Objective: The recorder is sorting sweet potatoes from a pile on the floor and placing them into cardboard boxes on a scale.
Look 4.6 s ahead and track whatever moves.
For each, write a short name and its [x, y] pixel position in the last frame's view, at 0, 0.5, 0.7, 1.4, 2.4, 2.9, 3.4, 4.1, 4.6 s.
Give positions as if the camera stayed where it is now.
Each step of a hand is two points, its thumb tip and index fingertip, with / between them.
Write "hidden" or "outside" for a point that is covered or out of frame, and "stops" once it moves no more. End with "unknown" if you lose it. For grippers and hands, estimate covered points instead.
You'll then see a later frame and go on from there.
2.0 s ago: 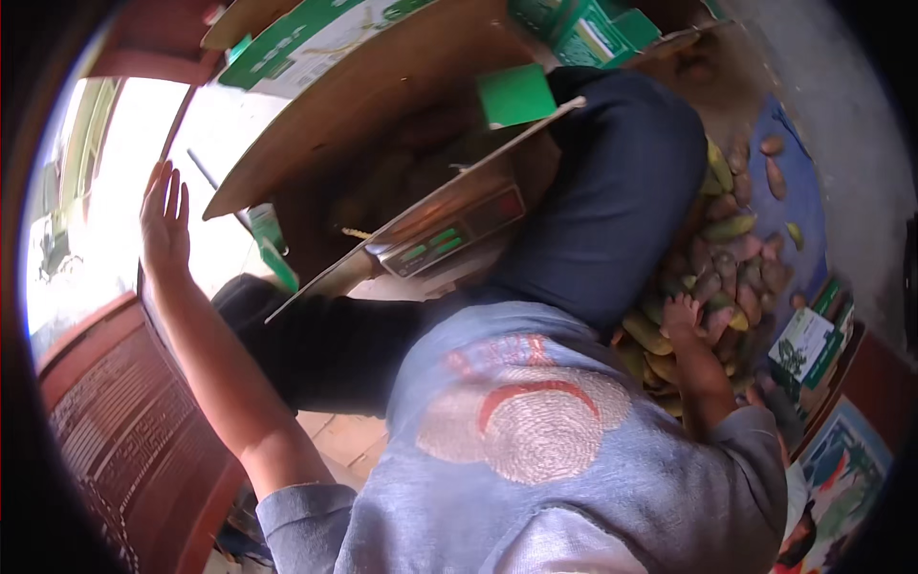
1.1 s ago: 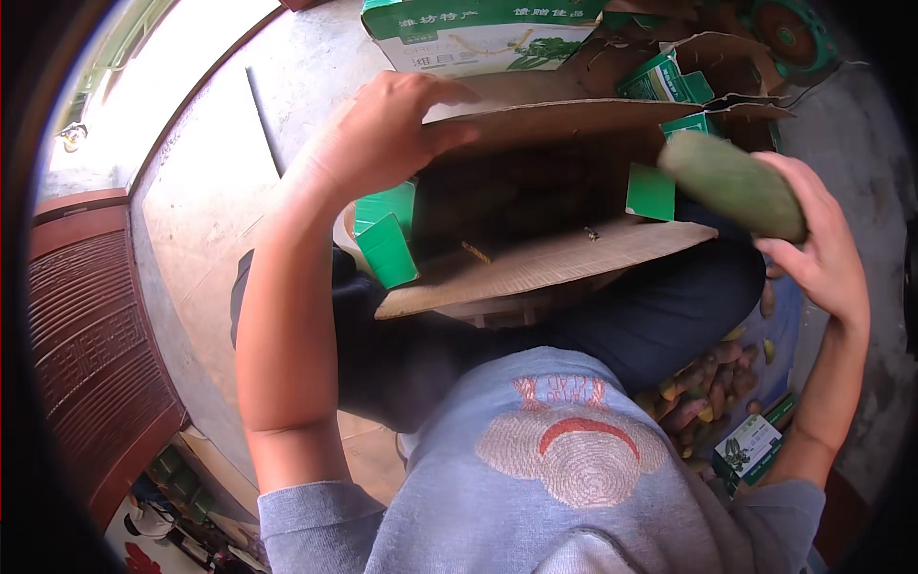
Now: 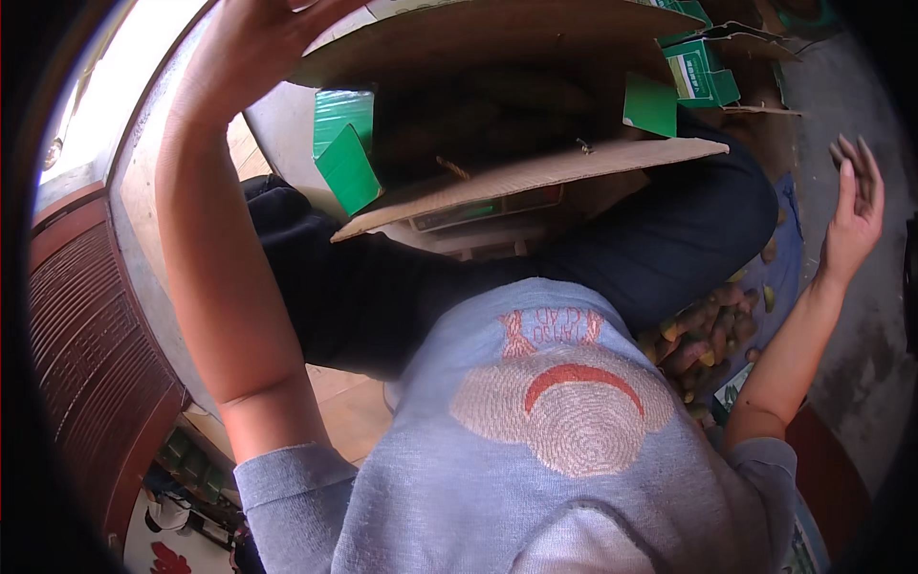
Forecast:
green and white cardboard box: [495, 122] [495, 122] [495, 122] [495, 122] [495, 122] [515, 121] [514, 129] [513, 134] [507, 135]
green radish: hidden hidden hidden hidden [842, 164] [526, 116] [503, 132] [491, 138] [479, 140]
left hand: outside outside outside outside outside [400, 18]/outside [409, 24]/outside [409, 29]/outside [406, 32]/[407, 1]
right hand: [850, 159]/[857, 134] [664, 307]/[671, 288] [642, 340]/[658, 321] [628, 353]/[650, 326] [839, 200]/[861, 163] [600, 128]/[540, 59] [555, 139]/[510, 91] [532, 144]/[486, 94] [513, 149]/[458, 97]

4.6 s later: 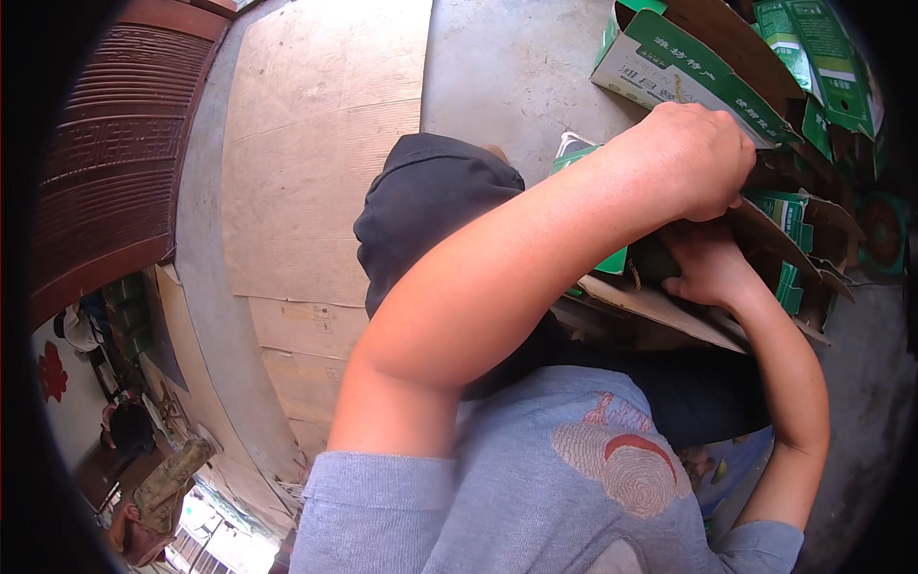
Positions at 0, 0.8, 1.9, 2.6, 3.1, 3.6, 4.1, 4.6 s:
green and white cardboard box: [667, 265] [674, 266] [673, 265] [672, 264] [675, 265] [686, 259] stops
green radish: [657, 261] [651, 247] [655, 253] [654, 252] [657, 252] [677, 254] [657, 251] [662, 243]
left hand: [726, 201]/[729, 171] [717, 185]/[717, 170] [716, 192]/[713, 177] [716, 192]/[711, 177] [722, 193]/[720, 174] [720, 189]/[718, 167] [718, 185]/[723, 166] [715, 186]/[726, 167]
right hand: [676, 284]/[663, 220] [667, 279]/[657, 228] [667, 280]/[661, 216] [664, 278]/[660, 215] [676, 279]/[674, 218] [696, 288]/[710, 245] [684, 286]/[685, 236] [693, 271]/[693, 231]

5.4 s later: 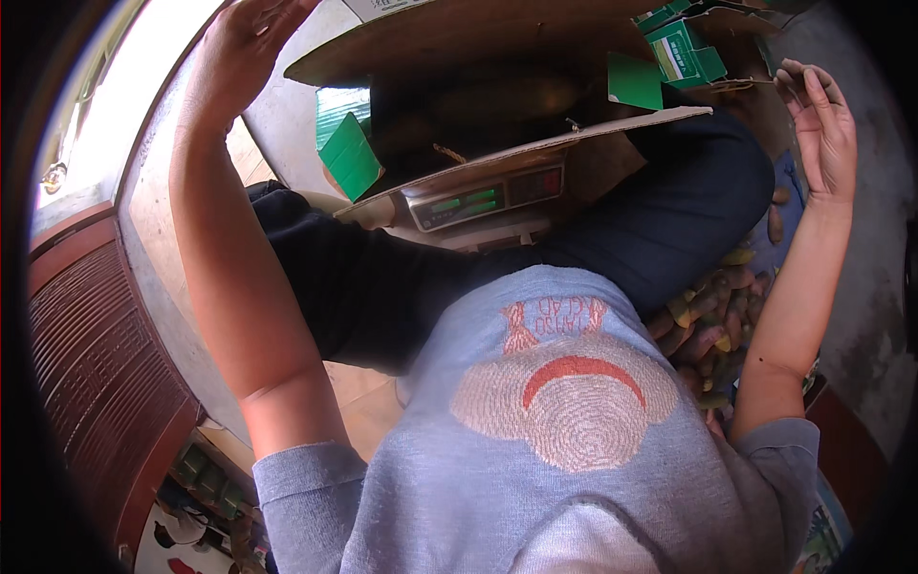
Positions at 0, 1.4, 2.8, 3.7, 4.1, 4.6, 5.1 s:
green and white cardboard box: [488, 100] [417, 67] [268, 481] [332, 433] [347, 469] [456, 507] [456, 507]
green and white cardboard box: [710, 50] [710, 50] [710, 50] [710, 50] [710, 50] [731, 53] [731, 60]
left hand: outside [326, 15]/[303, 13] [274, 473]/[276, 471] [380, 377]/[380, 361] [343, 408]/[345, 393] [275, 337]/[281, 330] [144, 212]/[149, 188]
right hand: [813, 77]/[799, 60] [658, 74]/[647, 67] [333, 453]/[319, 456] [873, 234]/[883, 205] [817, 198]/[821, 179] [770, 100]/[766, 70] [805, 89]/[800, 86]

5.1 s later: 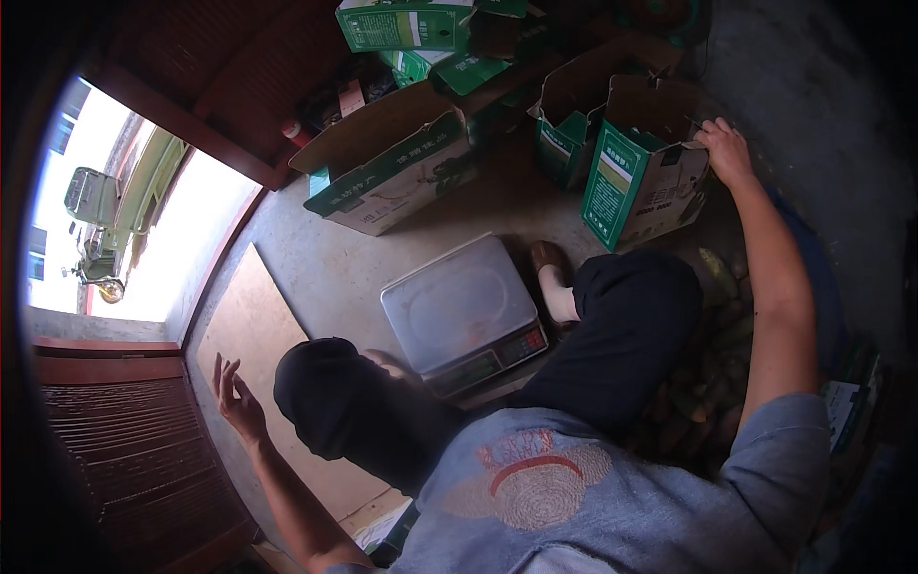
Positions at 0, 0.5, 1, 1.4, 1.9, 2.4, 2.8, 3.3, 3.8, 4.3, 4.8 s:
green and white cardboard box: [648, 161] [671, 121] [453, 192] [431, 257] [422, 297] [439, 311] [433, 299] stops
left hand: [235, 374]/[239, 361] [444, 256]/[453, 225] [422, 317]/[401, 293] [393, 350]/[373, 331] [315, 342]/[304, 316] [339, 296]/[335, 281] [333, 296]/[327, 282] [294, 327]/[282, 294] [270, 330]/[263, 300] [252, 312]/[240, 280] [262, 252]/[268, 224]
right hand: [710, 142]/[706, 143] [777, 126]/[761, 106] [418, 314]/[415, 310] [388, 362]/[385, 363] [388, 379]/[385, 379] [609, 232]/[608, 198] [698, 305]/[704, 303] [629, 434]/[640, 410] [620, 471]/[616, 434] [611, 461]/[609, 435] [711, 371]/[722, 331]

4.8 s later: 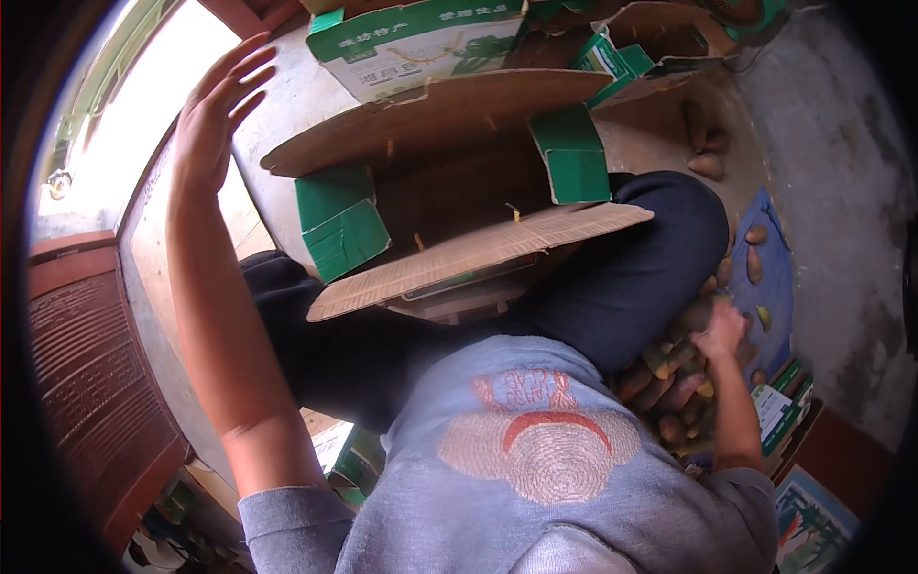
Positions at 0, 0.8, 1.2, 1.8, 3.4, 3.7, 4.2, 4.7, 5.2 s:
green and white cardboard box: [452, 187] [476, 205] [476, 220] [456, 203] [447, 180] [447, 180] [462, 189] [467, 213] [454, 206]
brownish sweet potato: [699, 316] [426, 210] hidden hidden hidden hidden hidden hidden hidden
light green tapered radish: hidden hidden hidden hidden hidden [678, 339] [772, 144] [433, 193] hidden
left hand: [244, 70]/[264, 38] [354, 138]/[360, 122] [352, 137]/[358, 134] [349, 139]/[360, 115] [184, 131]/[209, 110] [181, 101]/[212, 79] [363, 135]/[353, 114] [360, 134]/[349, 135] [353, 139]/[339, 133]
right hand: [698, 335]/[717, 301] [450, 228]/[443, 200] [426, 226]/[419, 207] [592, 201]/[542, 127] [600, 416]/[624, 398] [660, 348]/[687, 345] [834, 211]/[850, 117] [440, 195]/[421, 174] [527, 171]/[499, 126]

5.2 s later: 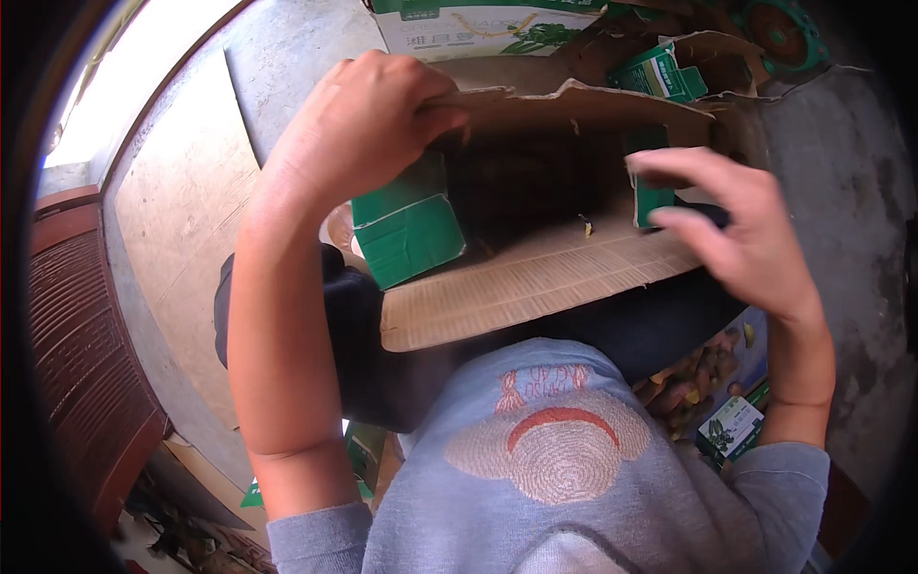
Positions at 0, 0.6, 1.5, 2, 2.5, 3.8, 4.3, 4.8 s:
green and white cardboard box: [524, 201] [532, 185] [532, 185] [532, 185] [532, 185] [531, 200] [529, 202] [497, 168]
reddish sweet potato: hidden hidden hidden hidden [745, 314] [532, 201] hidden hidden
left hand: [463, 112]/[438, 98] [239, 26]/[284, 22] [191, 106]/[231, 84] [200, 87]/[242, 61] outside [415, 100]/[434, 80] [437, 90]/[448, 65] [318, 46]/[328, 17]
right hand: [673, 212]/[660, 158] [657, 352]/[661, 344] [576, 380]/[587, 345] [584, 375]/[602, 339] [727, 332]/[754, 326] [570, 208]/[528, 168] [573, 204]/[545, 179] [748, 342]/[741, 346]

